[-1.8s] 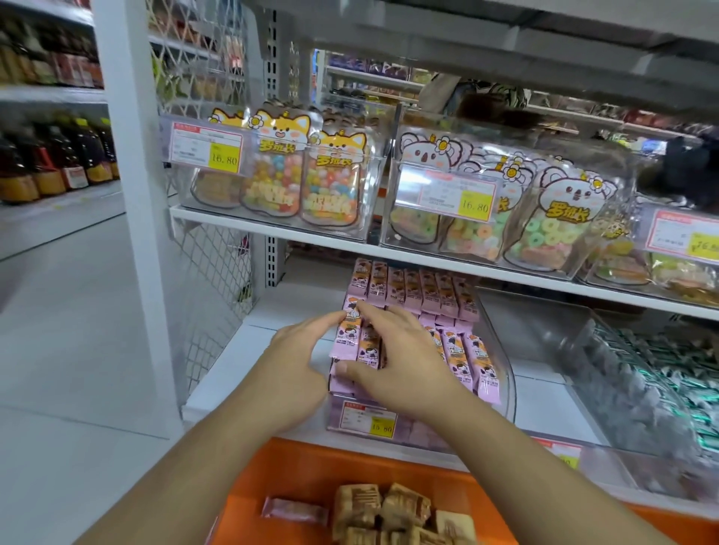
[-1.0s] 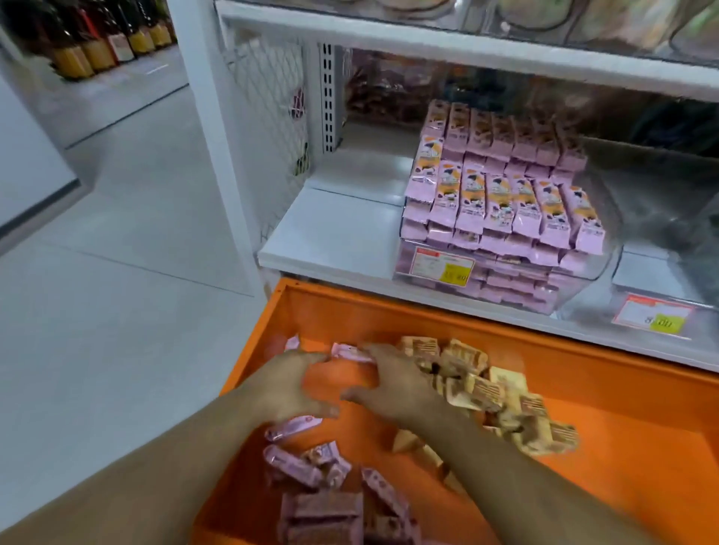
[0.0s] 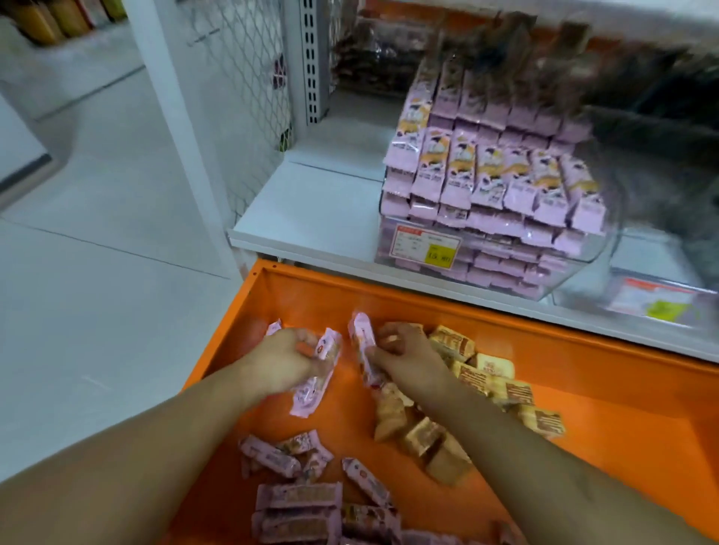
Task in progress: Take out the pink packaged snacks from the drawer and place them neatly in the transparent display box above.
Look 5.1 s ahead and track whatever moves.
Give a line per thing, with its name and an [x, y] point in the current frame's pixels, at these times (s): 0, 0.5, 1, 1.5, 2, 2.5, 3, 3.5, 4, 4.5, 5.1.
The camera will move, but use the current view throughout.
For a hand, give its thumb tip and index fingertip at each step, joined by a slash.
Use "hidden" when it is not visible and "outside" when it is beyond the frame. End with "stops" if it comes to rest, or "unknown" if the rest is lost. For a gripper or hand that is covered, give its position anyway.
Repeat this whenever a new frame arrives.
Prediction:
pink wrapped snack bar: [317, 373] hidden [655, 223] outside outside outside [533, 159] [458, 133] [439, 144] [434, 144] [430, 138]
pink wrapped snack bar: [364, 346] [568, 360] [631, 304] [626, 331] [628, 306] [641, 220] [553, 186] [486, 145] [466, 152] [465, 151] [464, 146]
left hand: [332, 367]/[320, 352] [598, 337]/[532, 319] [505, 299]/[517, 204] [586, 345]/[623, 244] outside/[703, 179] outside/[654, 126] [496, 218]/[568, 84] [452, 164]/[496, 88] [454, 176]/[463, 111] [440, 158]/[459, 104] [382, 282]/[389, 243]
right hand: [366, 345]/[373, 332] [579, 366]/[546, 332] [654, 313]/[619, 257] [711, 348]/[668, 288] [712, 252]/outside [699, 261]/[680, 174] [552, 237]/[584, 135] [484, 150]/[499, 93] [465, 172]/[481, 121] [471, 175]/[492, 110] [430, 297]/[431, 244]

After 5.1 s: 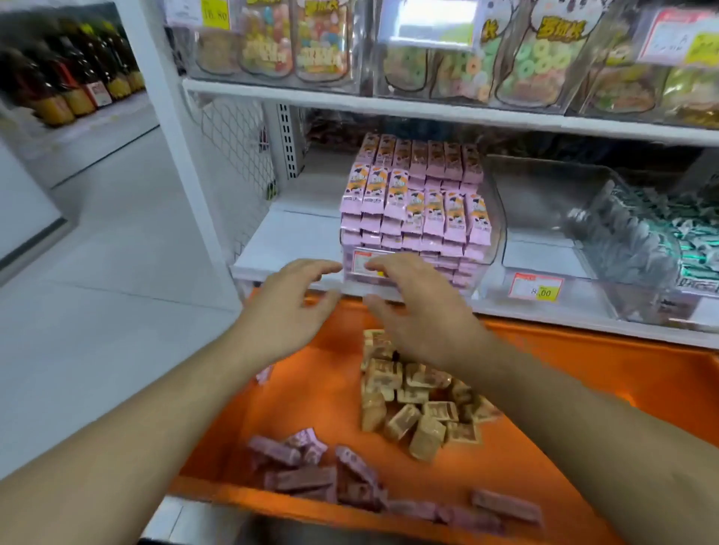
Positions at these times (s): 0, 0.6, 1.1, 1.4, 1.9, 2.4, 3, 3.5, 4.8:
pink wrapped snack bar: [300, 439] [302, 436] [308, 422] [344, 369] [448, 301] [468, 258] [461, 234] [435, 187] [424, 185]
pink wrapped snack bar: [356, 464] [350, 456] [351, 445] [376, 385] [476, 304] [491, 263] [485, 239] [459, 191] [441, 194]
left hand: [337, 291]/[341, 266] [273, 470]/[292, 441] [291, 445]/[298, 432] [349, 370]/[347, 363] [445, 328]/[448, 296] [469, 272]/[443, 233] [453, 286]/[464, 225] [428, 214]/[446, 170] [428, 205]/[435, 180]
right hand: [366, 296]/[366, 263] [351, 468]/[337, 440] [349, 453]/[329, 423] [370, 388]/[367, 344] [465, 300]/[474, 249] [485, 270]/[499, 235] [471, 278]/[479, 236] [445, 213]/[459, 181] [450, 230]/[461, 176]

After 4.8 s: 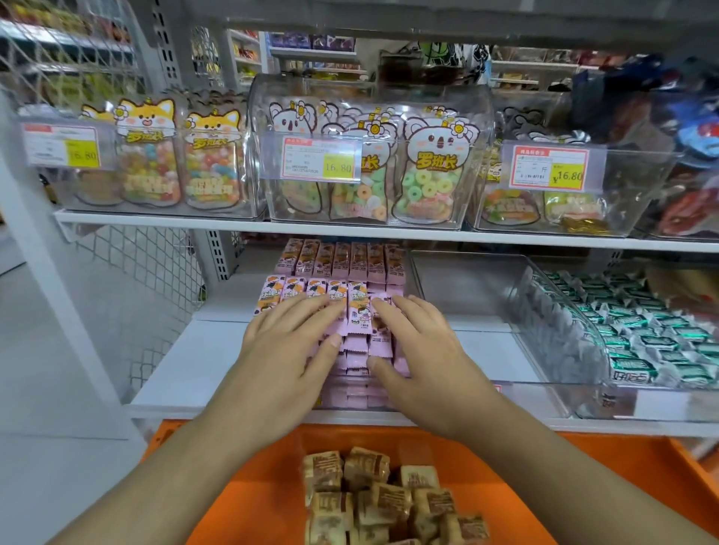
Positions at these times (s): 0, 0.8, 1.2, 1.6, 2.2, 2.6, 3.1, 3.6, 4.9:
pink wrapped snack bar: hidden outside outside outside [426, 512] [387, 440] [383, 380] [407, 384] [380, 311]
pink wrapped snack bar: outside outside outside outside [487, 467] [417, 429] [417, 383] [441, 385] [403, 311]
left hand: [334, 333]/[345, 299] outside outside outside [425, 530]/[435, 474] [382, 461]/[390, 428] [386, 393]/[363, 345] [427, 447]/[413, 351] [392, 334]/[384, 291]
right hand: [367, 352]/[373, 291] outside outside outside [512, 515]/[469, 442] [434, 457]/[404, 407] [418, 395]/[431, 343] [432, 416]/[429, 371] [407, 332]/[403, 293]

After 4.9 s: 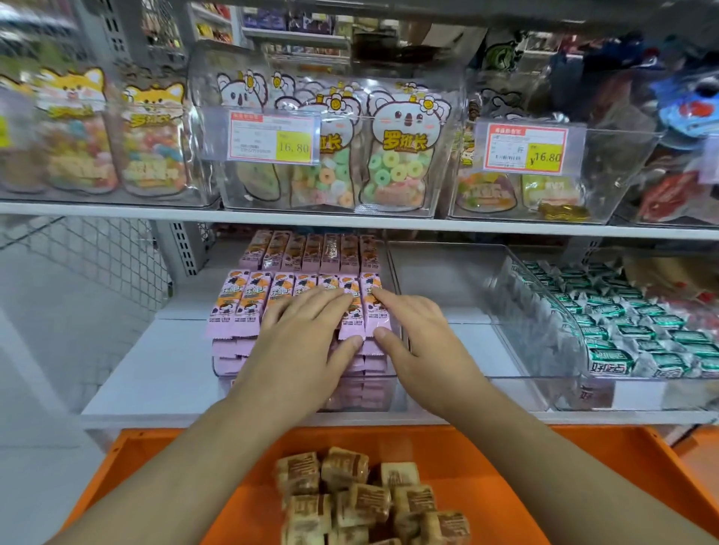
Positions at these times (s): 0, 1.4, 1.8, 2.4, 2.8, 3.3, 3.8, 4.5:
pink wrapped snack bar: hidden hidden outside outside outside outside [324, 477] [338, 466]
pink wrapped snack bar: hidden hidden outside outside outside [385, 525] [363, 456] [372, 431]
right hand: [379, 328]/[375, 287] outside/[365, 514] outside outside outside outside/[378, 514] [380, 490]/[374, 426] [371, 483]/[382, 381]

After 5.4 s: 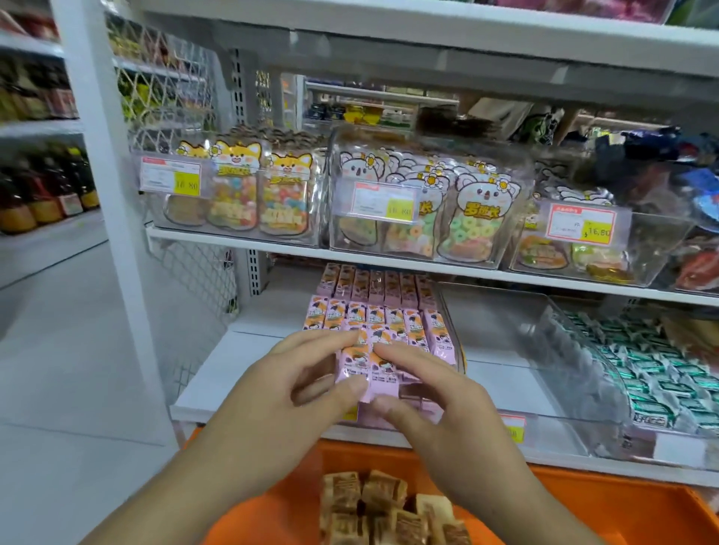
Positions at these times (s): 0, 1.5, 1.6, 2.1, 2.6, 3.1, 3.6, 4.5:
pink wrapped snack bar: [354, 362] [328, 271] stops
pink wrapped snack bar: [383, 365] [343, 273] stops
pink wrapped snack bar: outside outside outside outside outside outside outside [421, 440]
pink wrapped snack bar: outside outside outside outside outside outside outside [449, 465]
left hand: [362, 392]/[367, 337] [322, 276]/[330, 252] [319, 276]/[331, 252] [259, 336]/[272, 315] outside outside outside/[254, 535] [434, 477]/[427, 425]
right hand: [374, 402]/[372, 346] [338, 282]/[336, 253] [339, 282]/[336, 254] [334, 370]/[329, 324] outside outside outside [452, 470]/[458, 423]

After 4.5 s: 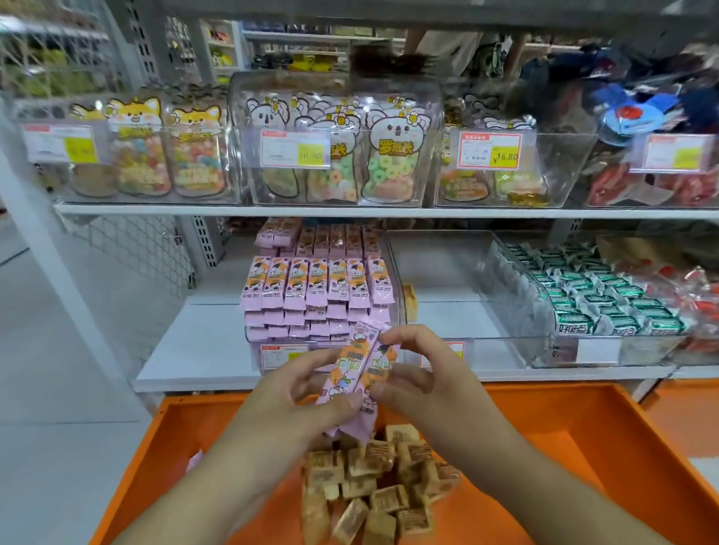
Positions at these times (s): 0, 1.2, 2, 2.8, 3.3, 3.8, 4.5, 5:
pink wrapped snack bar: [348, 371] [364, 367] [352, 352] [326, 347] [299, 263] [301, 238] [297, 233] [294, 232]
pink wrapped snack bar: [372, 388] [391, 370] [382, 352] [360, 355] [326, 270] [321, 241] [316, 235] [314, 233]
left hand: [358, 399]/[353, 357] [385, 390]/[355, 343] [360, 382]/[363, 328] [340, 409]/[345, 332] [318, 305]/[317, 245] [304, 246]/[307, 240] [305, 241]/[313, 216] [303, 240]/[313, 214]
right hand: [376, 392]/[380, 352] [398, 361]/[396, 350] [380, 354]/[377, 322] [357, 405]/[357, 344] [329, 300]/[328, 258] [323, 245]/[323, 225] [315, 241]/[313, 218] [315, 240]/[305, 215]

